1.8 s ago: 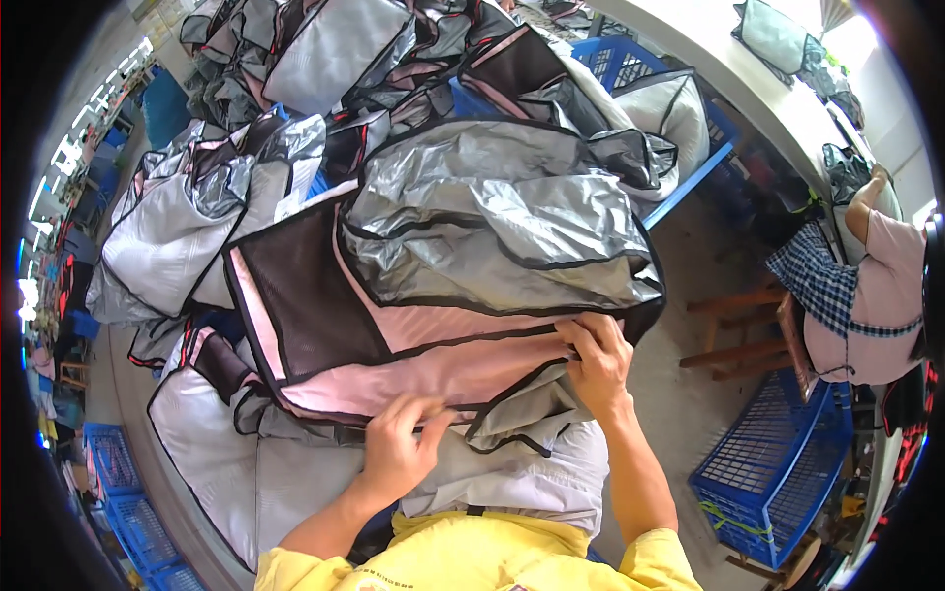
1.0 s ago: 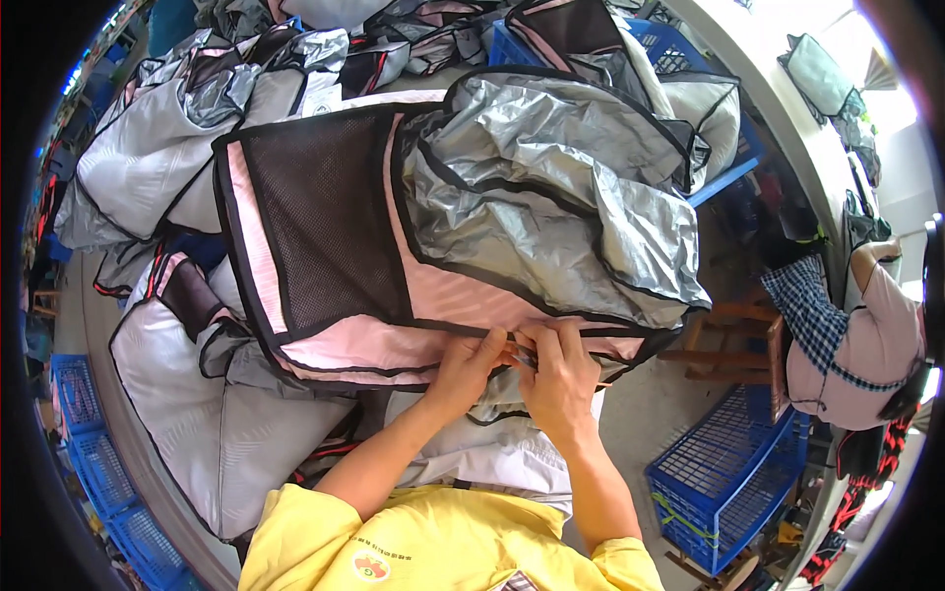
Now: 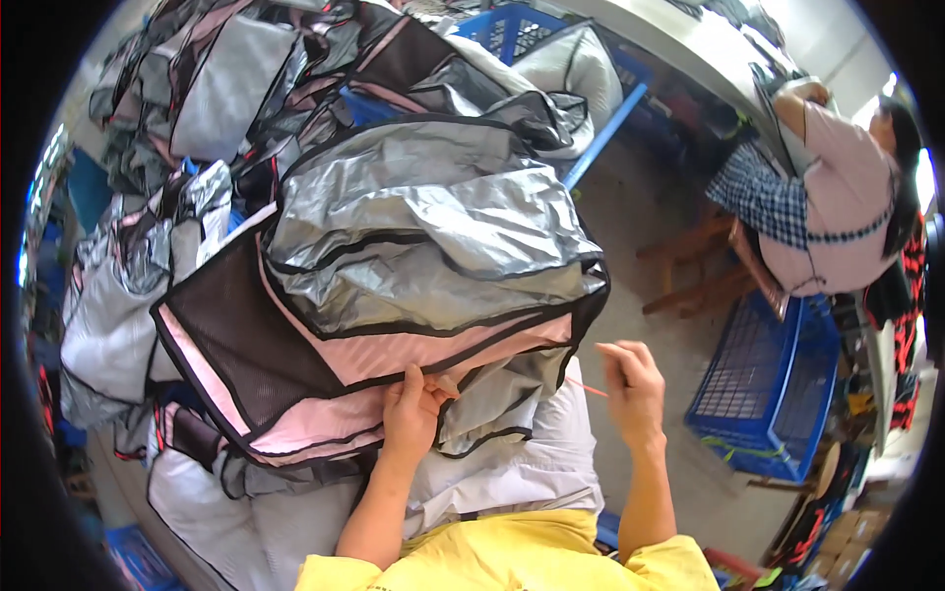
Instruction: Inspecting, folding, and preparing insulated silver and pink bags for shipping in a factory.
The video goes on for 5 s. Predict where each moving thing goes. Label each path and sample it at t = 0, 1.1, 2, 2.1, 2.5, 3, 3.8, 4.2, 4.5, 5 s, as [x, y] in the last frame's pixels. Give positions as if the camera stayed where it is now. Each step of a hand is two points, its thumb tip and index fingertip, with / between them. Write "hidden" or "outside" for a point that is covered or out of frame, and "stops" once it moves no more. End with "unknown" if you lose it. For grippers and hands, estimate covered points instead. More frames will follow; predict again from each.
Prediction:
thread snips with orange cord: [620, 377] [543, 360] [511, 346] [510, 346] [507, 347] [619, 370] [648, 295] [653, 321] [612, 359] [573, 395]
left hand: [410, 368]/[443, 380] [472, 340]/[489, 335] [478, 346]/[498, 342] [479, 345]/[497, 341] [475, 342]/[498, 341] [470, 337]/[487, 333] [455, 358]/[473, 377] [318, 262]/[340, 302] [259, 305]/[270, 339] [257, 337]/[269, 362]
right hand: [607, 357]/[609, 345] [547, 374]/[550, 346] [515, 352]/[531, 337] [513, 352]/[530, 338] [516, 349]/[531, 335] [591, 351]/[600, 341] [623, 269]/[616, 282] [623, 302]/[614, 311] [601, 341]/[599, 328] [578, 386]/[566, 368]

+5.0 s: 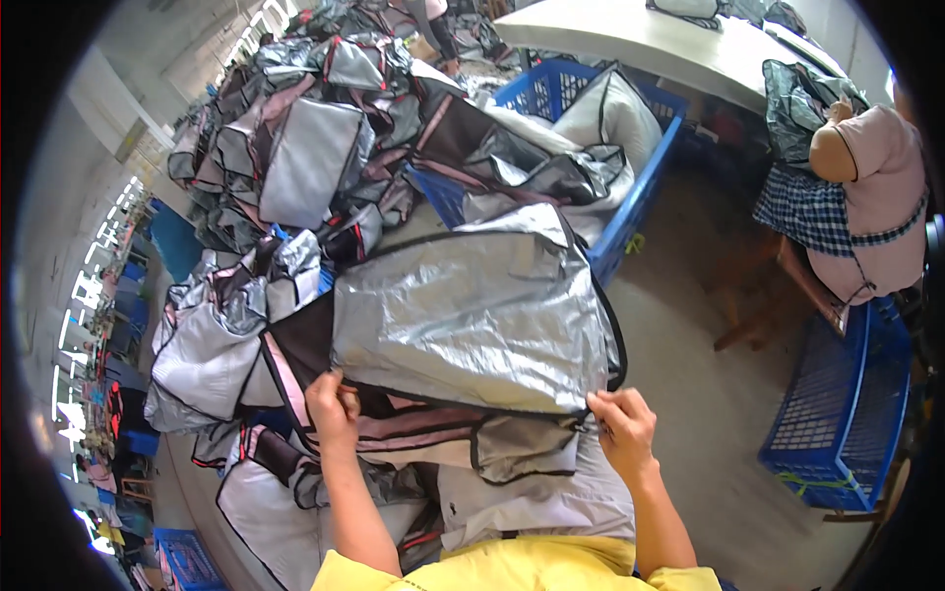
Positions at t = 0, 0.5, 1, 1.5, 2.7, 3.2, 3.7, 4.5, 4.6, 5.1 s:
silver and pink insulated bag: [450, 340] [503, 330] [466, 356] [440, 387] [469, 383] [482, 395] [481, 385] [447, 392] [450, 389] [456, 388]
thread snips with orange cord: [602, 424] [632, 420] [658, 415] [682, 410] [626, 332] [624, 400] [622, 417] [576, 389] [578, 388] [649, 333]
left hand: [336, 369]/[345, 389] [396, 260]/[390, 223] [423, 350]/[430, 327] [500, 389]/[501, 364] [487, 432]/[501, 413] [537, 380]/[542, 352] [561, 367]/[573, 357] [558, 394]/[561, 379] stops
right hand: [611, 416]/[594, 399] [580, 448]/[575, 430] [592, 449]/[580, 434] [668, 414]/[671, 387] [592, 332]/[614, 301] [589, 395]/[608, 362] [589, 409]/[605, 381] [585, 396]/[608, 383] [587, 395]/[609, 383] [613, 342]/[619, 330]

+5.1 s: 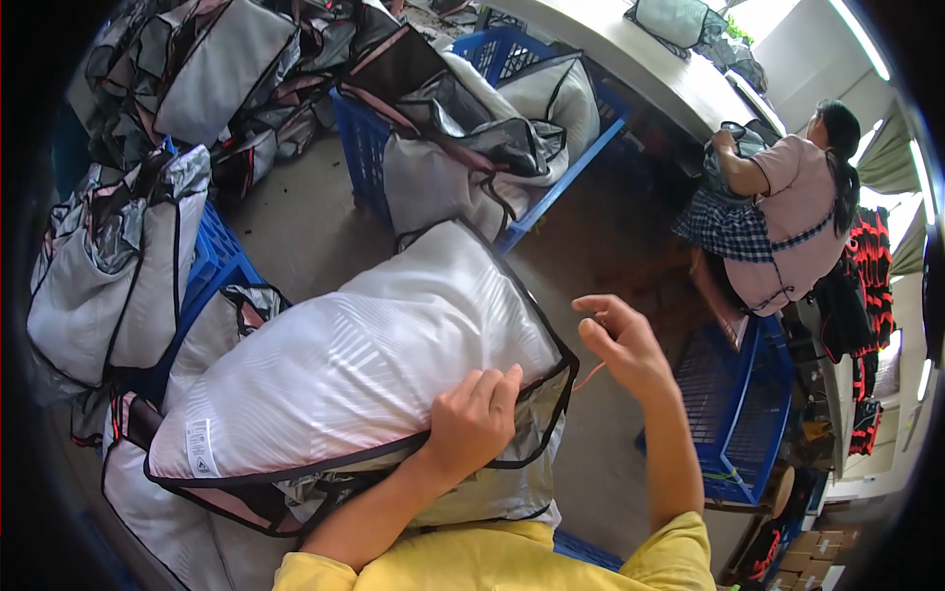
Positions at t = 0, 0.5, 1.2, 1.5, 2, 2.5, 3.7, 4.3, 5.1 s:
silver and pink insulated bag: [376, 377] [381, 389] [358, 401] [347, 417] [363, 420] [366, 428] stops
thread snips with orange cord: [605, 325] [607, 312] [453, 363] [364, 387] [230, 415] [227, 422] [225, 433] [220, 405] [234, 422]
left hand: [508, 387]/[513, 375] [554, 494]/[574, 461] [225, 453]/[191, 444] [254, 478]/[209, 470] [241, 485]/[222, 473] [234, 473]/[226, 475] [225, 476]/[226, 474] [230, 475]/[230, 475] [228, 488]/[232, 485]
right hand: [568, 331]/[567, 318] [586, 319]/[575, 311] [651, 227]/[628, 221] [228, 316]/[236, 302] [234, 454]/[229, 442] [221, 460]/[222, 442] [221, 468]/[215, 451] [213, 450]/[228, 434] [229, 455]/[234, 448]

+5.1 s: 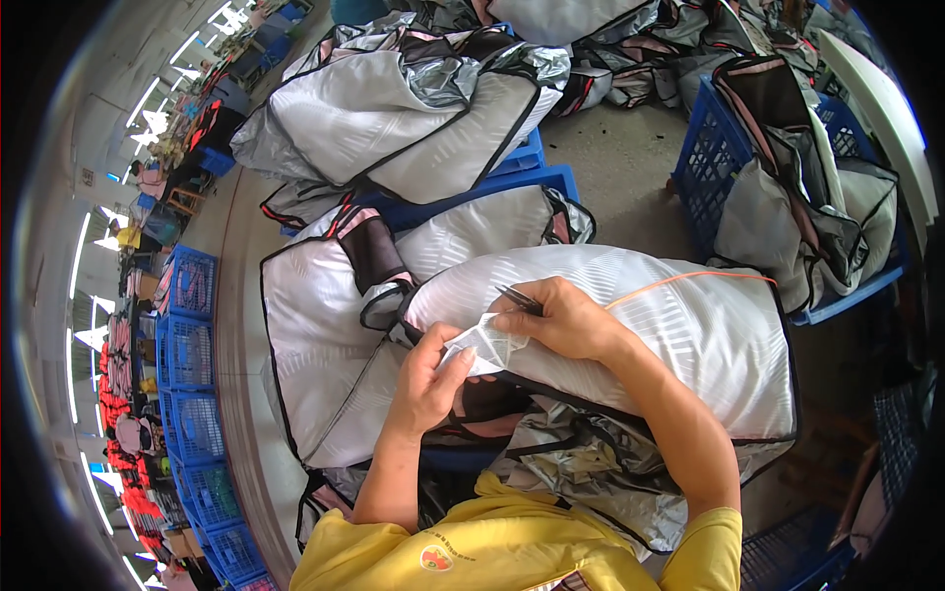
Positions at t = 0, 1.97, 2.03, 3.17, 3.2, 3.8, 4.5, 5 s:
silver and pink insulated bag: [598, 384] [596, 342] [593, 341] hidden hidden [871, 143] stops
thread snips with orange cord: [521, 301] hidden hidden hidden hidden [703, 453] [722, 414] [719, 407]
left hand: [472, 348]/[472, 347] [442, 392]/[455, 396] [470, 379]/[496, 396] unknown
right hand: [496, 324]/[498, 319] [761, 378]/[768, 389] [763, 381]/[769, 391] unknown

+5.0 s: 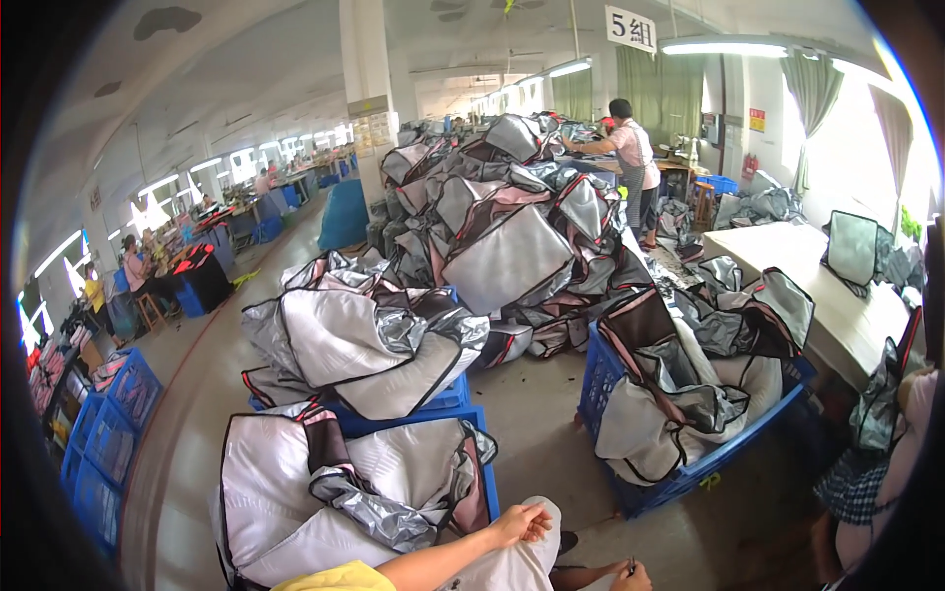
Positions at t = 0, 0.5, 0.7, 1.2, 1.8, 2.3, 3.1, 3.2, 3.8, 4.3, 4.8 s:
silver and pink insulated bag: [343, 332] [343, 332] [343, 332] [343, 332] [343, 332] [343, 332] [328, 314] [316, 306] [450, 448] [458, 461] [457, 454]
thread snips with orange cord: [631, 567] [630, 568] [631, 566] [631, 568] [634, 571] hidden hidden hidden [626, 567] [589, 540] [575, 534]
left hand: [543, 504]/[549, 518] [541, 503]/[547, 517] [540, 503]/[548, 517] [540, 504]/[547, 518] [541, 504]/[544, 516] [388, 383]/[384, 382] [331, 332]/[328, 331] [315, 319]/[310, 319] [448, 488]/[430, 485] [441, 489]/[428, 481] [441, 485]/[428, 475]
right hand: [628, 565]/[632, 560] [628, 565]/[634, 558] [629, 564]/[635, 557] [626, 567]/[634, 562] [630, 572]/[635, 568] [619, 555]/[627, 550] [621, 554]/[632, 545] [617, 553]/[627, 543] [618, 566]/[626, 554] [589, 546]/[599, 547] [581, 539]/[586, 545]

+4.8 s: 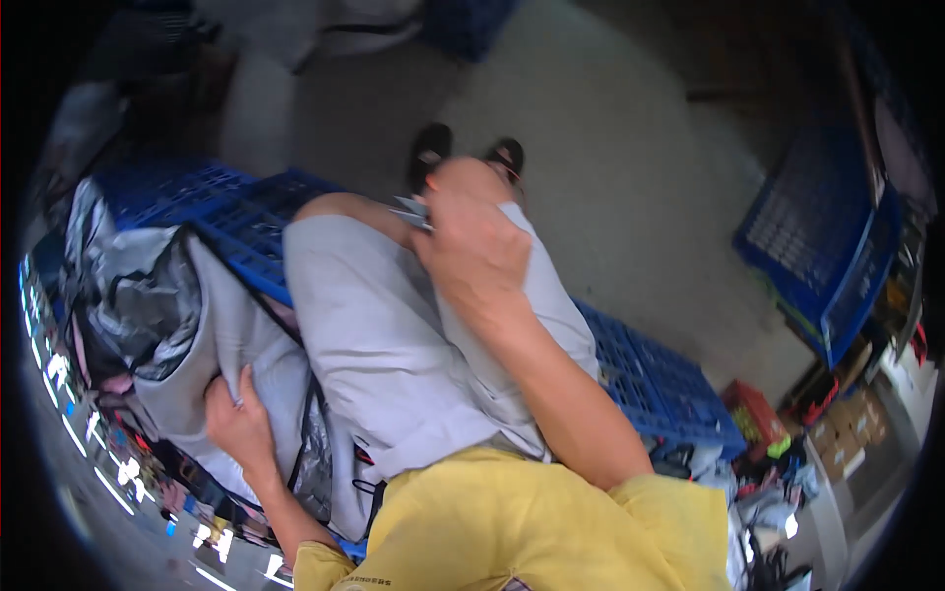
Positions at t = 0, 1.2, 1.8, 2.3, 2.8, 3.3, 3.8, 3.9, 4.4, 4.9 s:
silver and pink insulated bag: [199, 355] [190, 499] [274, 379] [278, 374] [300, 325] stops
thread snips with orange cord: [413, 214] [298, 285] [399, 274] [392, 254] [378, 261] [341, 264] [337, 267] [336, 264] [328, 268] [338, 253]
left hand: [246, 366]/[233, 372] [121, 516]/[134, 525] [194, 376]/[204, 381] [203, 379]/[214, 382] [206, 372]/[217, 374] stops
right hand: [432, 211]/[448, 213] [257, 315]/[262, 250] [359, 291]/[368, 284] [348, 264]/[353, 255] [372, 278]/[359, 241] [356, 279]/[327, 246] [358, 271]/[330, 249] [356, 267]/[328, 246] [353, 274]/[321, 252] [356, 250]/[336, 238]

